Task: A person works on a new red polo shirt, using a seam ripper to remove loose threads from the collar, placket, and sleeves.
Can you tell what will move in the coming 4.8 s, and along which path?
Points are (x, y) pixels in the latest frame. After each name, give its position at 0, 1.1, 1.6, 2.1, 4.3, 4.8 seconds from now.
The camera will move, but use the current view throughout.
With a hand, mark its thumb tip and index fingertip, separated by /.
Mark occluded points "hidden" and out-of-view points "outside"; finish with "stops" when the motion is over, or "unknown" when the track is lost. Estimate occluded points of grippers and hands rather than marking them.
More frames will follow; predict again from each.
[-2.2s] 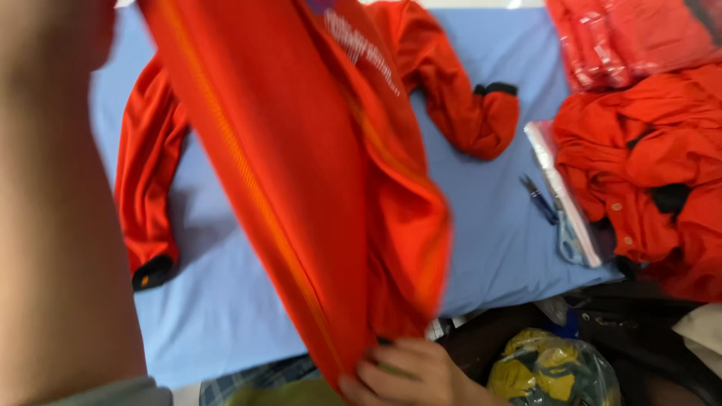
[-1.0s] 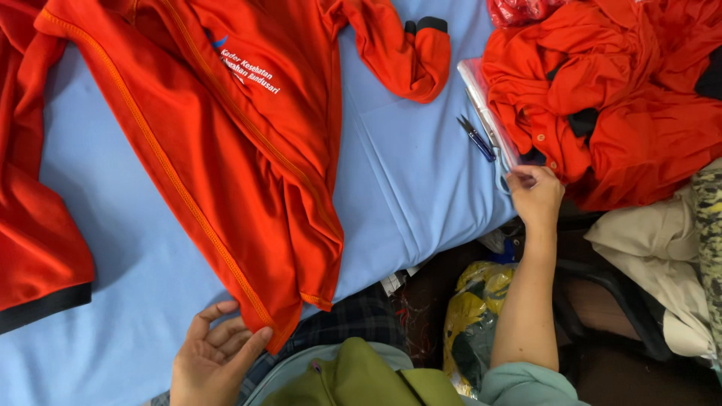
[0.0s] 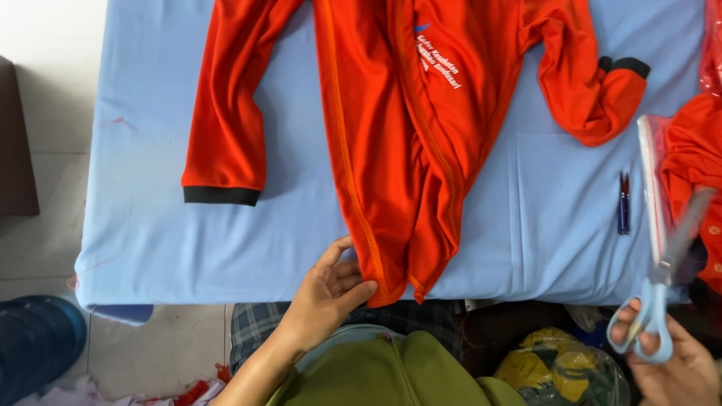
scissors with light blue handles: (661, 273) (456, 333) (458, 336) (457, 335) stops
left hand: (376, 290)/(375, 251) (402, 281)/(406, 285) (403, 286)/(406, 288) (402, 289)/(406, 293) (404, 298)/(409, 286) (407, 295)/(413, 282)
right hand: (637, 341)/(629, 312) (497, 394)/(494, 371) (495, 393)/(488, 369) (479, 378)/(478, 353) (470, 372)/(472, 363) (486, 398)/(481, 372)

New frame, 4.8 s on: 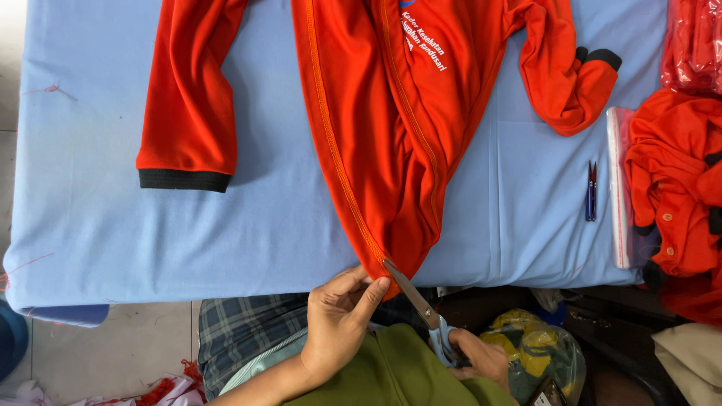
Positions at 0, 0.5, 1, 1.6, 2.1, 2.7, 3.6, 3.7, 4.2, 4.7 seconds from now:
scissors with light blue handles: (432, 318) (425, 314) (421, 310) (414, 310) (413, 306) (412, 306) (411, 301) stops
left hand: (387, 288)/(393, 274) (384, 284)/(390, 264) (384, 284)/(392, 274) (374, 276)/(381, 281) (381, 280)/(393, 275) (372, 270)/(381, 277) (382, 273)/(371, 302) (382, 274)/(373, 301) (382, 273)/(374, 300) (377, 265)/(375, 287)
right hand: (459, 382)/(455, 357) (444, 356)/(444, 342) (430, 352)/(434, 345) (419, 343)/(428, 347) (420, 344)/(425, 340) (423, 341)/(423, 345) (422, 336)/(425, 341) (416, 336)/(423, 341) (415, 337)/(417, 339) (400, 340)/(421, 351)

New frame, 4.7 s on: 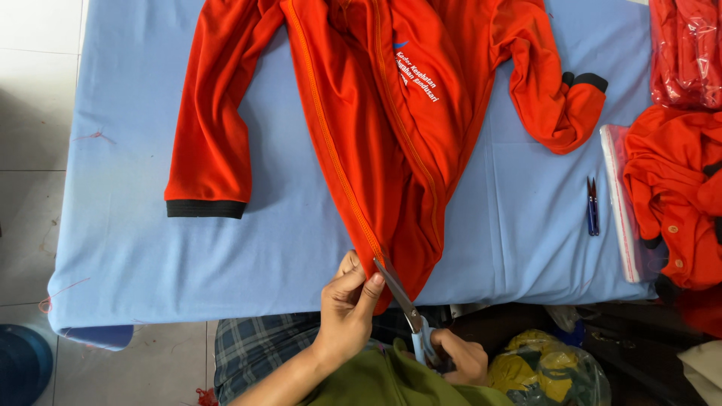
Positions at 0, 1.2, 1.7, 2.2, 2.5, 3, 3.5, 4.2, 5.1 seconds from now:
scissors with light blue handles: (413, 316) (413, 308) (411, 303) (409, 302) (408, 298) (408, 296) (406, 293) (407, 293) (407, 286)
left hand: (381, 280)/(380, 301) (377, 273)/(383, 287) (380, 278)/(385, 290) (370, 264)/(373, 283) (371, 271)/(384, 277) (370, 267)/(375, 282) (369, 266)/(383, 266) (364, 257)/(378, 265) (368, 258)/(381, 257)
right hand: (407, 354)/(428, 365) (401, 344)/(425, 350) (403, 337)/(423, 342) (397, 340)/(423, 343) (396, 338)/(421, 338) (403, 329)/(421, 336) (394, 336)/(420, 336) (397, 329)/(421, 338) (400, 322)/(422, 333)

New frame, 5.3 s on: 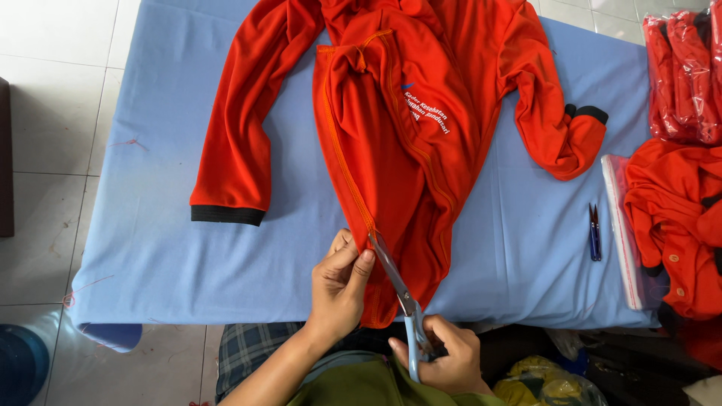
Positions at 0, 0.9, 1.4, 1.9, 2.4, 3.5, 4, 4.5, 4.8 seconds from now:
scissors with light blue handles: (407, 301) (410, 296) (405, 295) (409, 294) (404, 293) (403, 288) stops
left hand: (371, 258)/(377, 265) (374, 264)/(383, 276) (374, 265)/(388, 266) (374, 264)/(388, 255) (370, 263)/(385, 260) (369, 258)/(384, 248) (370, 258)/(381, 258) stops
right hand: (394, 345)/(424, 349) (404, 332)/(424, 343) (390, 344)/(422, 343) (398, 331)/(421, 339) (388, 342)/(421, 341) (387, 339)/(422, 338) (400, 322)/(423, 331) (387, 336)/(423, 334) (395, 323)/(420, 325)

